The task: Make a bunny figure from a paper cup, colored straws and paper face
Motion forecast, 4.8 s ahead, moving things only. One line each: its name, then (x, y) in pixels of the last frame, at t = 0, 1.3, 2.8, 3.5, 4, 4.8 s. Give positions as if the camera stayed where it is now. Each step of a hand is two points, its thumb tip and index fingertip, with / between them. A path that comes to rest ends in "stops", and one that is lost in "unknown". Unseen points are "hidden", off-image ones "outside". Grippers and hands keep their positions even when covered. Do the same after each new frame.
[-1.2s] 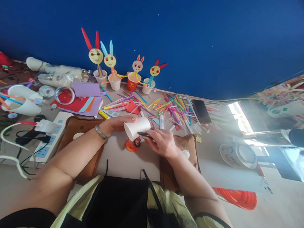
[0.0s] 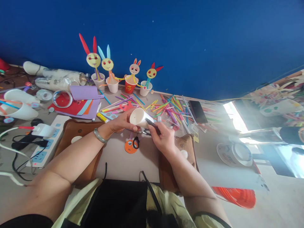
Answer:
white paper cup: (141, 118) (141, 121) (139, 128) (137, 133) (132, 118) (126, 98)
black thread snips: (152, 125) (152, 127) (150, 128) (148, 131) (145, 141) (141, 155)
left hand: (138, 130)/(143, 114) (136, 132)/(144, 118) (133, 130)/(144, 124) (131, 131)/(143, 129) unknown
right hand: (150, 126)/(151, 128) (150, 128)/(152, 131) (150, 130)/(152, 131) (149, 133)/(150, 135) (151, 130)/(153, 133) (144, 153)/(141, 153)

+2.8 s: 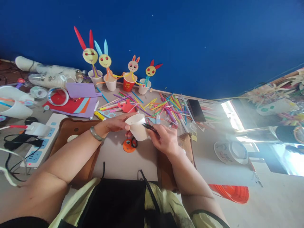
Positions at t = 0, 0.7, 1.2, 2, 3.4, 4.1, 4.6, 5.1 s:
white paper cup: (137, 127) (135, 132) (131, 117) (125, 96) (93, 77) (99, 79) (109, 86) (118, 93)
black thread snips: (149, 127) (147, 130) (144, 140) (140, 154) hidden (148, 146) stops
right hand: (149, 129)/(151, 130) (147, 132)/(149, 134) (150, 129)/(152, 132) (142, 152)/(139, 152) (133, 150)/(130, 146) (141, 167)/(138, 163) (148, 124)/(151, 126) (149, 104)/(153, 109)

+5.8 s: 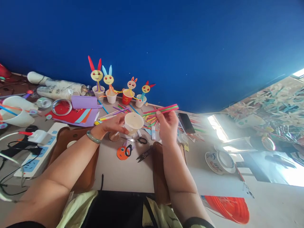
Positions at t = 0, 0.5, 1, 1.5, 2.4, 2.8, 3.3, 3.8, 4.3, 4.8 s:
bundle of pink and green straws: (161, 111) (152, 121) (146, 121) (146, 125) (149, 125) (147, 125) (146, 125) (147, 126) (145, 121) (146, 115)
left hand: (129, 133)/(137, 118) (134, 135)/(139, 118) (138, 135)/(139, 117) (139, 135)/(139, 117) (140, 131)/(139, 115) (141, 133)/(139, 117) (140, 134)/(139, 115) (142, 135)/(142, 118) (141, 131)/(139, 116) (135, 121)/(137, 112)
right hand: (157, 111)/(158, 112) (148, 122)/(148, 122) (143, 122)/(142, 122) (143, 123)/(144, 125) (145, 121)/(147, 123) (144, 121)/(145, 124) (142, 121)/(143, 124) (141, 121)/(143, 125) (139, 120)/(141, 120) (146, 115)/(148, 119)

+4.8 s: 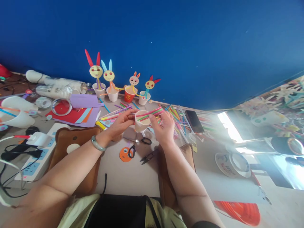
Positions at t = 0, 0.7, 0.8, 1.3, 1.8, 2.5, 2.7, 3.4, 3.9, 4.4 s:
white paper cup: (142, 121) (144, 122) (143, 119) (143, 116) (145, 115) (142, 117) (141, 117) (143, 117) stops
bundle of pink and green straws: (150, 115) (148, 116) (148, 115) (145, 105) (147, 105) hidden hidden hidden (142, 119) hidden
left hand: (138, 121)/(141, 111) (140, 124)/(137, 120) (139, 122)/(135, 119) (135, 116)/(132, 114) (138, 117)/(135, 115) (133, 121)/(138, 118) (132, 119)/(138, 118) (136, 119)/(136, 119) (136, 120)/(138, 117) (137, 121)/(140, 119)
right hand: (151, 115)/(152, 119) (149, 115)/(148, 117) (148, 116)/(148, 113) (139, 124)/(145, 109) (143, 123)/(148, 108) (146, 124)/(140, 109) (143, 125)/(139, 110) (144, 127)/(142, 110) (141, 126)/(142, 112) (137, 127)/(140, 114)

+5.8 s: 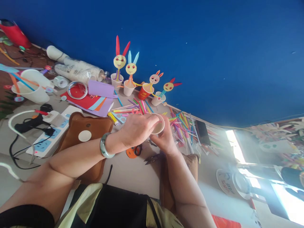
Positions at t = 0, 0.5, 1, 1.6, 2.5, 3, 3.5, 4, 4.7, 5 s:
white paper cup: (157, 124) (157, 125) (160, 121) (158, 123) (166, 117) (159, 116) (157, 116) (152, 121) (153, 117) (151, 117)
bundle of pink and green straws: (144, 108) (146, 108) (151, 102) (149, 108) (166, 103) (158, 103) (159, 104) (149, 111) (150, 109) (150, 109)
left hand: (152, 121)/(156, 121) (155, 122)/(157, 123) (156, 119)/(163, 117) (151, 118)/(149, 123) (163, 125)/(157, 97) (162, 124)/(160, 109) (160, 123)/(158, 107) (155, 109)/(155, 107) (157, 109)/(152, 110) (156, 109)/(152, 109)
right hand: (148, 131)/(154, 117) (149, 131)/(152, 115) (153, 127)/(158, 112) (152, 130)/(160, 111) (156, 125)/(163, 110) (156, 124)/(159, 112) (166, 119)/(164, 120) (161, 122)/(160, 122) (164, 120)/(162, 123) (165, 120)/(162, 123)

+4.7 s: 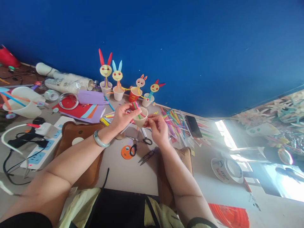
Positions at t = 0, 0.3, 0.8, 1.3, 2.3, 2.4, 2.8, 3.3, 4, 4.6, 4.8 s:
white paper cup: (140, 117) (139, 117) (145, 113) (147, 112) (148, 112) (147, 111) (138, 118) (143, 128) (151, 123) (149, 123) (148, 123)
bundle of pink and green straws: (137, 110) (137, 110) (149, 103) (150, 104) (150, 103) (149, 102) (138, 112) (146, 118) (153, 119) (156, 115) (157, 114)
left hand: (142, 109)/(139, 111) (141, 109)/(139, 110) (137, 105)/(137, 107) (141, 109)/(138, 111) (140, 108)/(137, 112) (139, 106)/(137, 110) (140, 109)/(138, 109) (147, 120)/(146, 120) (143, 130)/(145, 108) (150, 132)/(154, 122) (150, 131)/(154, 121)
right hand: (150, 118)/(150, 121) (151, 118)/(150, 122) (157, 114)/(156, 118) (161, 113)/(160, 117) (160, 113)/(160, 118) (160, 113)/(160, 118) (152, 116)/(151, 118) (147, 122)/(146, 119) (160, 114)/(161, 116) (159, 114)/(163, 113) (153, 116)/(160, 111)

